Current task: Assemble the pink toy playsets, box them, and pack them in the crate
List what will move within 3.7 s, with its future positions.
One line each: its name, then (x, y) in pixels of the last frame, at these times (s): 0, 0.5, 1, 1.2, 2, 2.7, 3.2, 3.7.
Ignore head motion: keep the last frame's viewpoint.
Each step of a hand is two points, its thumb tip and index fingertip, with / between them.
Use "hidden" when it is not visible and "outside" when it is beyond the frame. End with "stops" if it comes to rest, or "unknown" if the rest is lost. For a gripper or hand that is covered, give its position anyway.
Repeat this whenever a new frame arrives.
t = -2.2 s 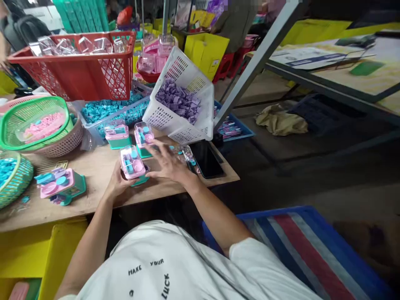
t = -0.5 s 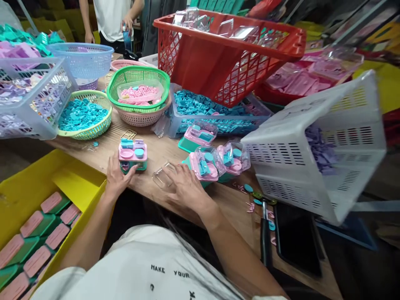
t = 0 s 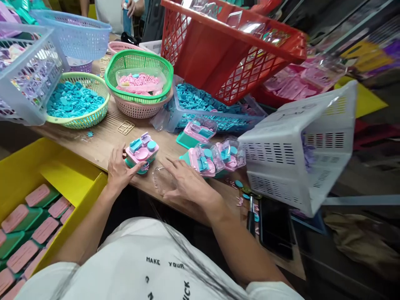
pink and teal toy playset: (141, 152) (154, 157) (169, 168) stops
clear plastic cover: (164, 180) (173, 159) (171, 163) (171, 163) (169, 165) stops
left hand: (144, 163)/(127, 143) (161, 171)/(148, 140) (172, 184)/(167, 148) (173, 183)/(169, 150) (174, 183)/(167, 153) (170, 190)/(166, 153) (172, 188)/(168, 157) (174, 191)/(167, 156)
right hand: (162, 194)/(158, 162) (168, 179)/(162, 136) (170, 179)/(157, 145) (170, 179)/(158, 147) (168, 181)/(158, 149) (170, 182)/(156, 150) (171, 183)/(157, 153) (170, 183)/(151, 153)

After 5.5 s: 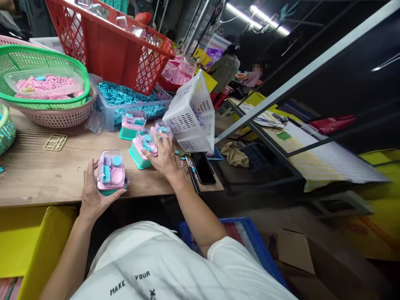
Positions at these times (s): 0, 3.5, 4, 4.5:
pink and teal toy playset: (143, 150) (244, 253) (239, 240) (227, 231)
pink and teal toy playset: (111, 172) (241, 212) (246, 224) (248, 233)
clear plastic cover: (111, 167) (242, 211) (247, 225) (251, 236)
left hand: (124, 189)/(92, 159) (240, 223)/(237, 207) (239, 229)/(245, 215) (240, 233)/(248, 223)
right hand: (141, 151)/(151, 131) (237, 253)/(254, 261) (235, 236)/(246, 252) (223, 231)/(231, 241)

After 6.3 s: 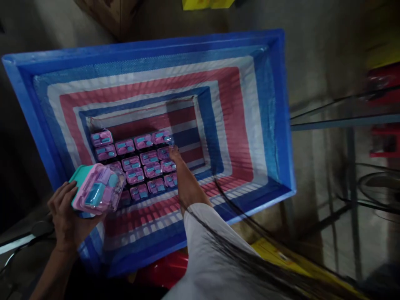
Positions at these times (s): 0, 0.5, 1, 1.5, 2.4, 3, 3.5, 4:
pink and teal toy playset: (97, 189) (100, 195) (126, 131) (127, 133) (122, 138) hidden hidden hidden
clear plastic cover: (104, 190) (103, 197) (128, 129) (128, 132) (122, 138) hidden hidden hidden
left hand: (106, 206)/(80, 188) (106, 213)/(81, 191) (110, 208)/(84, 185) (109, 208)/(92, 189) (105, 203)/(93, 192) unknown
right hand: (169, 145)/(173, 142) (114, 210)/(91, 166) (128, 140)/(130, 120) (122, 133)/(124, 117) (119, 131)/(126, 132) unknown

